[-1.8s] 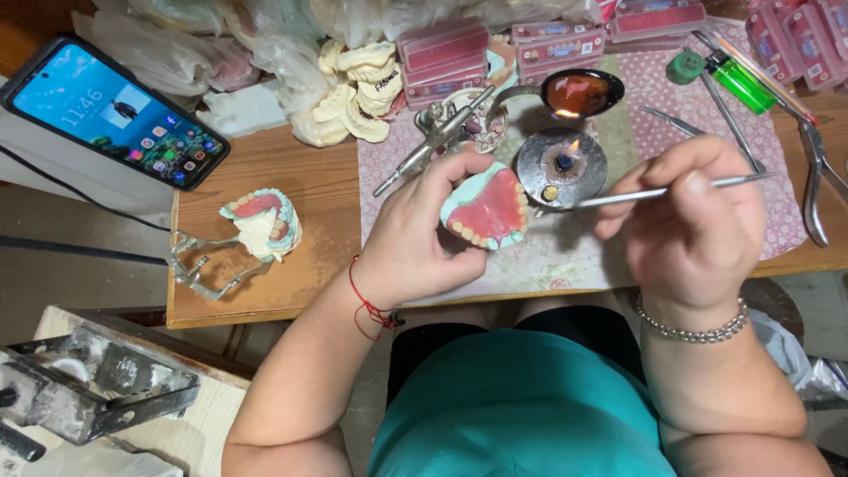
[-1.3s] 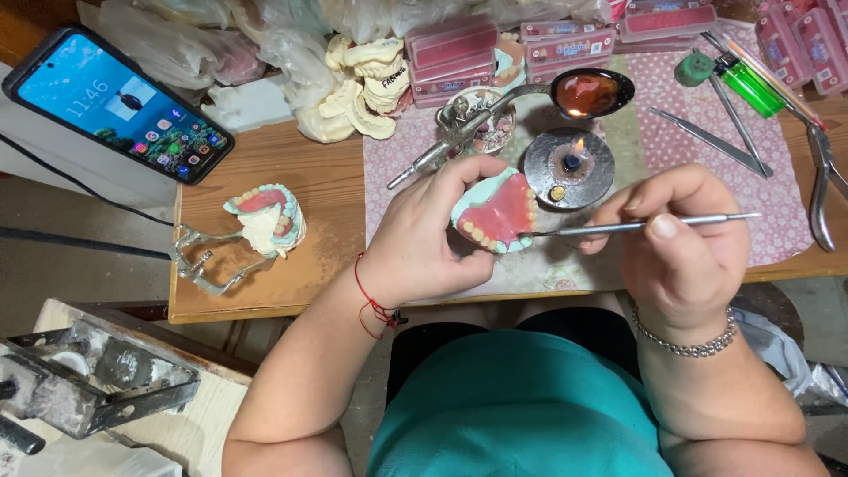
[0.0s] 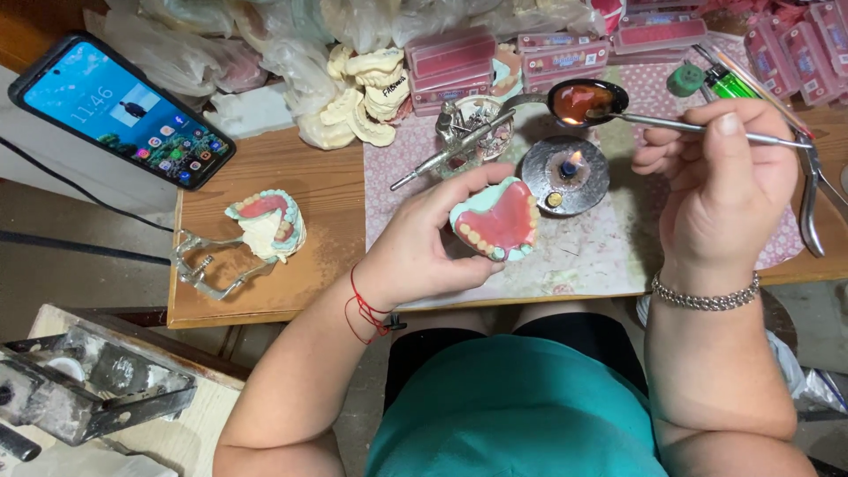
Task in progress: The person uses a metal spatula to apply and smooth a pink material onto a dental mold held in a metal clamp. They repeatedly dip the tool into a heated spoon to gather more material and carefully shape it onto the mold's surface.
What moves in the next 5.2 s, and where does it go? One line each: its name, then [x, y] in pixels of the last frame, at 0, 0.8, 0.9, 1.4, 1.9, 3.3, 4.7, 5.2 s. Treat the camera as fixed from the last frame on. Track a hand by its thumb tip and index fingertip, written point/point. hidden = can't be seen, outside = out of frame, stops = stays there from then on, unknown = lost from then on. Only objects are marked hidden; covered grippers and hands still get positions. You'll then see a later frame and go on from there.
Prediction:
metal wax spatula: [702, 130] [618, 252] [617, 257] [714, 118] [713, 161] [620, 261] [662, 164] [591, 207]
left hand: [489, 261]/[509, 173] [487, 267]/[511, 178] [486, 266]/[511, 179] [483, 267]/[510, 178] [480, 264]/[507, 180] [480, 265]/[505, 176] [503, 248]/[509, 171] [505, 247]/[509, 174]
right hand: [721, 112]/[696, 117] [629, 250]/[610, 241] [628, 257]/[612, 245] [736, 104]/[718, 107] [734, 145]/[707, 151] [628, 265]/[616, 249] [688, 142]/[655, 154] [608, 192]/[590, 199]

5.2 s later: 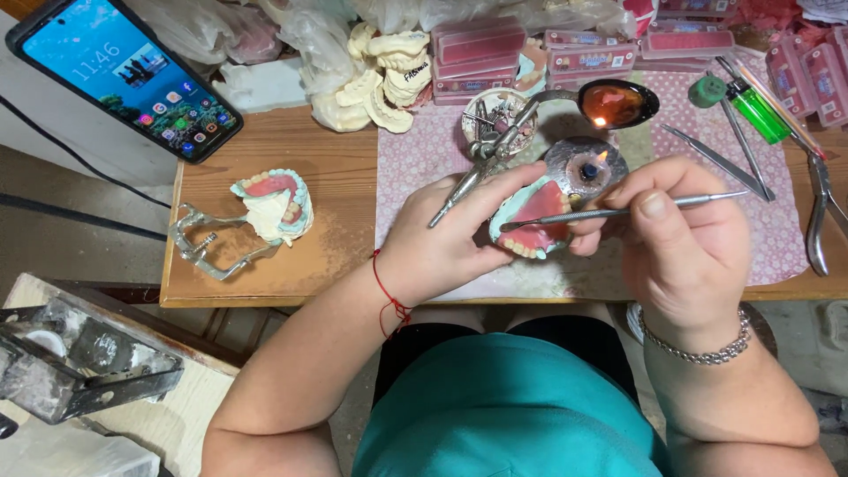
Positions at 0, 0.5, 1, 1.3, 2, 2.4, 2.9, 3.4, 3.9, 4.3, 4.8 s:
metal wax spatula: [623, 211] [623, 218] [639, 216] [643, 225] [728, 155] [719, 141] [651, 233] [619, 274] [671, 267] [721, 143] [670, 220]
left hand: [524, 245]/[538, 171] [520, 242]/[537, 169] [519, 241]/[539, 165] [519, 243]/[537, 165] [529, 231]/[518, 158] [535, 243]/[504, 171] [541, 252]/[507, 183] [538, 252]/[509, 193] [539, 254]/[504, 191] [536, 257]/[497, 197] [531, 257]/[484, 205]
right hand: [645, 196]/[621, 202] [643, 204]/[618, 210] [655, 207]/[634, 207] [656, 224]/[637, 216] [759, 156]/[734, 138] [752, 128]/[724, 132] [695, 238]/[667, 226] [638, 287]/[620, 271] [695, 271]/[675, 259] [755, 132]/[723, 132] [708, 221]/[675, 211]

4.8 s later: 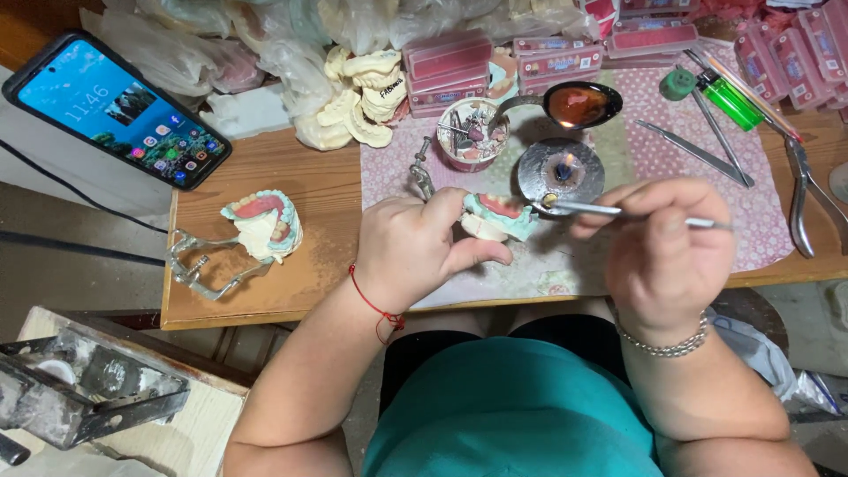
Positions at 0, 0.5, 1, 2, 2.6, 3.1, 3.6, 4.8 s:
metal wax spatula: [629, 213] [609, 250] [695, 128] [626, 234] [651, 220] [673, 218] [654, 216] [639, 203]
left hand: [508, 259]/[459, 212] [506, 259]/[452, 217] [503, 254]/[440, 220] [500, 243]/[439, 209] [499, 250]/[441, 214] [503, 257]/[444, 216] [502, 262]/[445, 220] [489, 248]/[483, 208]
right hand: [662, 212]/[635, 204] [629, 260]/[612, 246] [724, 120]/[698, 124] [648, 242]/[620, 226] [676, 215]/[657, 205] [692, 211]/[677, 197] [699, 200]/[662, 201] [585, 270]/[618, 234]

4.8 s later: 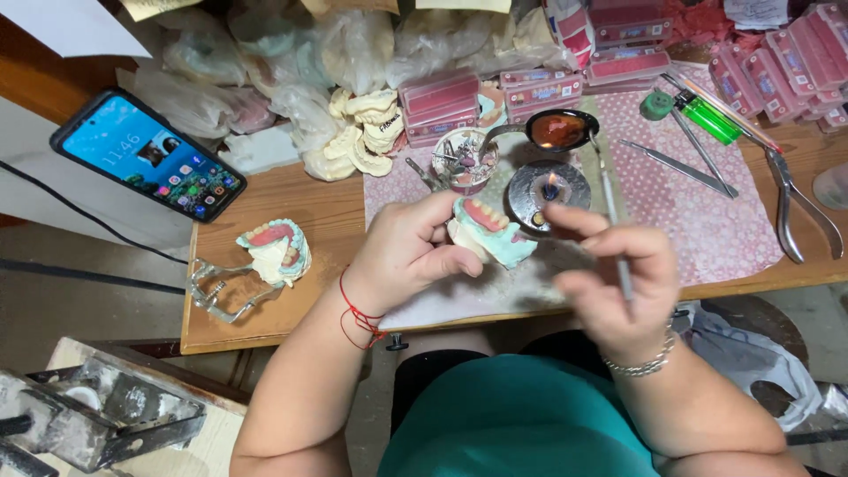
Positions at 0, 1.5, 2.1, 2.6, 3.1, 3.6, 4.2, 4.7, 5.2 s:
dental mold with pink palate on metal clamp: [489, 232] [492, 267] [480, 257] stops
metal wax spatula: [612, 219] [627, 251] [654, 155] [613, 268] [577, 310] [577, 320] [668, 152] [654, 187] [588, 283]
left hand: [478, 265]/[474, 229] [506, 305]/[497, 247] [498, 281]/[482, 235] [502, 277]/[484, 236] [498, 278]/[483, 236] [496, 280]/[479, 232] [495, 285]/[476, 230] stops
right hand: [568, 282]/[596, 248] [573, 273]/[599, 233] [659, 142]/[646, 146] [628, 269]/[607, 257] [578, 315]/[565, 296] [575, 328]/[566, 306] [673, 138]/[662, 141] [660, 176]/[643, 177] [587, 286]/[573, 274]

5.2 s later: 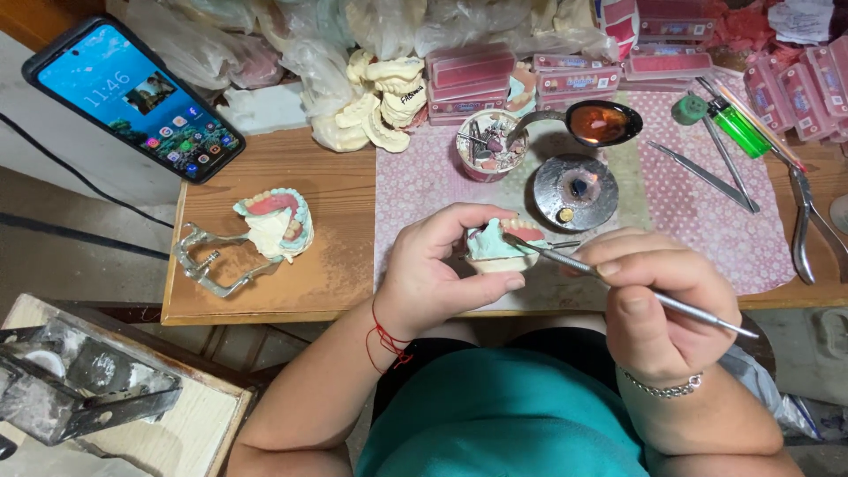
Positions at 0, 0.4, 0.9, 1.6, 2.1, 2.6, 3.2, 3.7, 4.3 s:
dental mold with pink palate on metal clamp: [505, 244] [501, 243] [504, 246] [502, 249] [501, 248] [502, 248] [497, 246] [494, 238] [486, 235]
metal wax spatula: [631, 286] [650, 272] [718, 166] [688, 211] [643, 282] [618, 292] [659, 294] [710, 156] [658, 291]
left hand: [519, 282]/[507, 219] [516, 280]/[505, 216] [512, 289]/[506, 221] [504, 287]/[501, 226] [506, 286]/[501, 228] [506, 284]/[502, 227] [500, 286]/[494, 223] [486, 267]/[490, 215] [482, 263]/[491, 212]
right hand: [632, 290]/[613, 275] [656, 278]/[640, 262] [731, 161]/[707, 162] [712, 202]/[681, 202] [654, 287]/[631, 273] [624, 300]/[598, 283] [670, 301]/[640, 285] [718, 141]/[693, 144] [680, 299]/[640, 281]

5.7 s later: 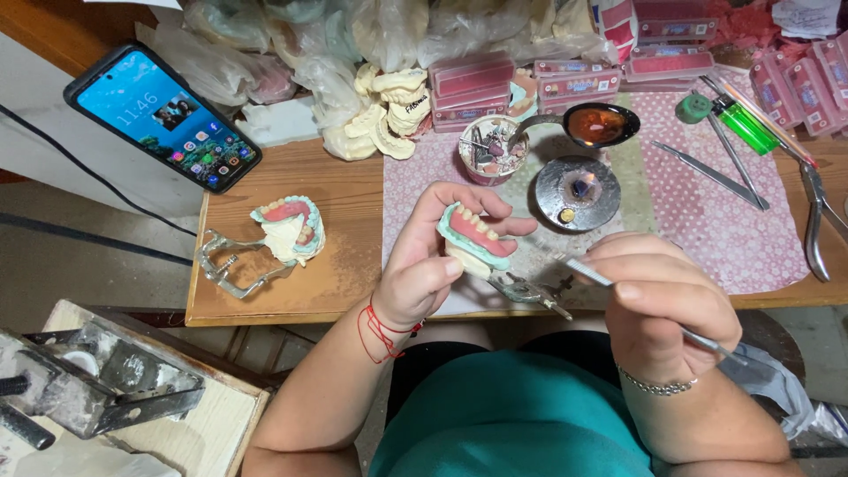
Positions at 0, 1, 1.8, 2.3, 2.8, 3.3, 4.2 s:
dental mold with pink palate on metal clamp: [476, 238] [485, 227] [499, 243] [503, 246] [500, 244] stops
metal wax spatula: [644, 310] [566, 293] [700, 160] [687, 209] [598, 292] [597, 291] [603, 273]
left hand: [463, 263]/[477, 214] [496, 263]/[490, 174] [492, 267]/[521, 205] [496, 270]/[526, 210] [494, 270]/[522, 209] [496, 271]/[522, 212] [480, 268]/[526, 216]
right hand: [655, 325]/[617, 298] [548, 303]/[562, 313] [704, 148]/[683, 145] [706, 211]/[676, 205] [605, 303]/[578, 284] [604, 304]/[576, 284] [617, 281]/[591, 271]

